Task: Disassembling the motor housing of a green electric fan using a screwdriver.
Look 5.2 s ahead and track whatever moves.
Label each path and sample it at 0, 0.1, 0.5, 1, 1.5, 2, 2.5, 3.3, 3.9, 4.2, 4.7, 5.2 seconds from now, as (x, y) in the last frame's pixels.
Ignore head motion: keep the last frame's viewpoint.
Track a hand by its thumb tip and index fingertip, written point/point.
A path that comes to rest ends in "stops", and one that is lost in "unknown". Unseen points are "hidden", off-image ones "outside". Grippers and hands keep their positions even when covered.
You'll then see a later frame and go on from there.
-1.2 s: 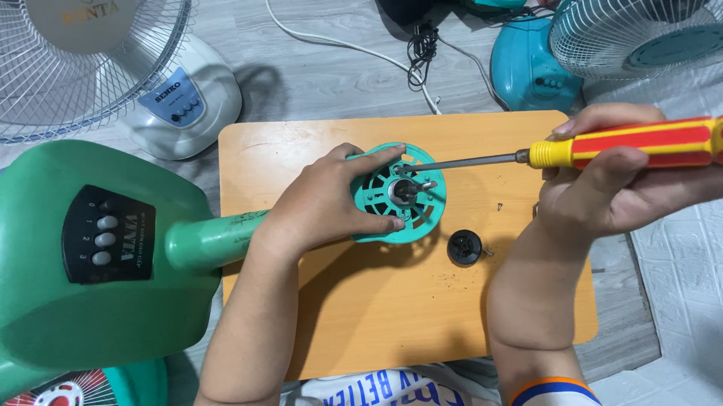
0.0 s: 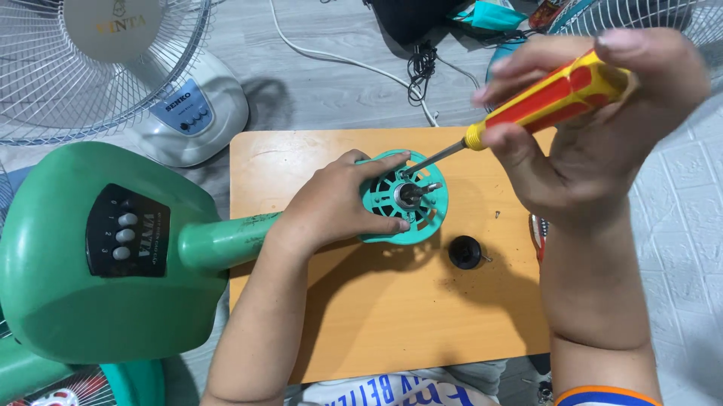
red and yellow screwdriver: (525, 111) (513, 121) (541, 110) (512, 132) (530, 110) (514, 129) (504, 140) (517, 123) outside (632, 176) (619, 171) (670, 189)
small metal screw: (497, 213) (497, 213) (497, 213) (497, 213) (497, 213) (497, 213) (497, 213) (497, 213) (497, 213) (497, 213) (497, 213) (436, 197)
left hand: (396, 231)/(404, 158) (397, 231)/(404, 158) (398, 232)/(404, 158) (397, 232)/(403, 157) (398, 233)/(404, 159) (399, 232)/(405, 158) (398, 231)/(403, 156) (398, 230)/(403, 156) (388, 221)/(398, 148) (392, 222)/(405, 151) (393, 225)/(404, 151) (379, 225)/(382, 173)
right hand: (485, 128)/(591, 55) (507, 147)/(575, 61) (555, 123)/(597, 42) (553, 145)/(568, 72) (567, 124)/(584, 46) (541, 143)/(562, 70) (478, 119)/(540, 71) (491, 103)/(573, 28) (662, 130)/outside (627, 155)/outside (619, 151)/(718, 136) (713, 110)/outside

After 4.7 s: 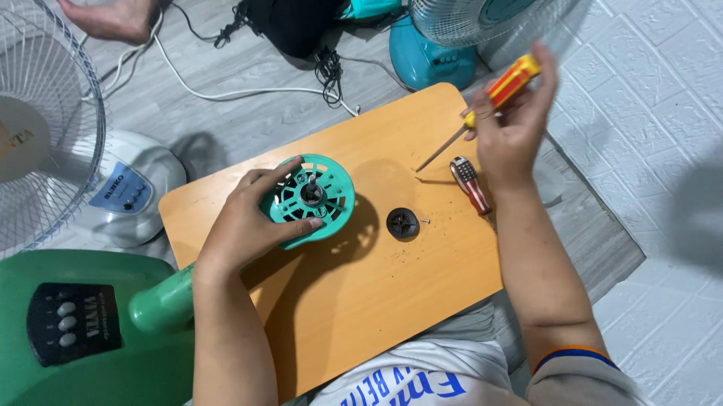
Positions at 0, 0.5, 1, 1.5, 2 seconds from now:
red and yellow screwdriver: (483, 106) (514, 107) (468, 63) (359, 101) (361, 110)
small metal screw: (419, 178) (348, 189) (368, 148) hidden hidden
left hand: (314, 230)/(299, 162) (301, 235)/(281, 189) (297, 235)/(290, 204) (299, 234)/(292, 204) (298, 229)/(291, 199)
right hand: (477, 89)/(539, 46) (513, 29)/outside (488, 30)/(536, 9) (359, 122)/(366, 103) (361, 142)/(367, 134)

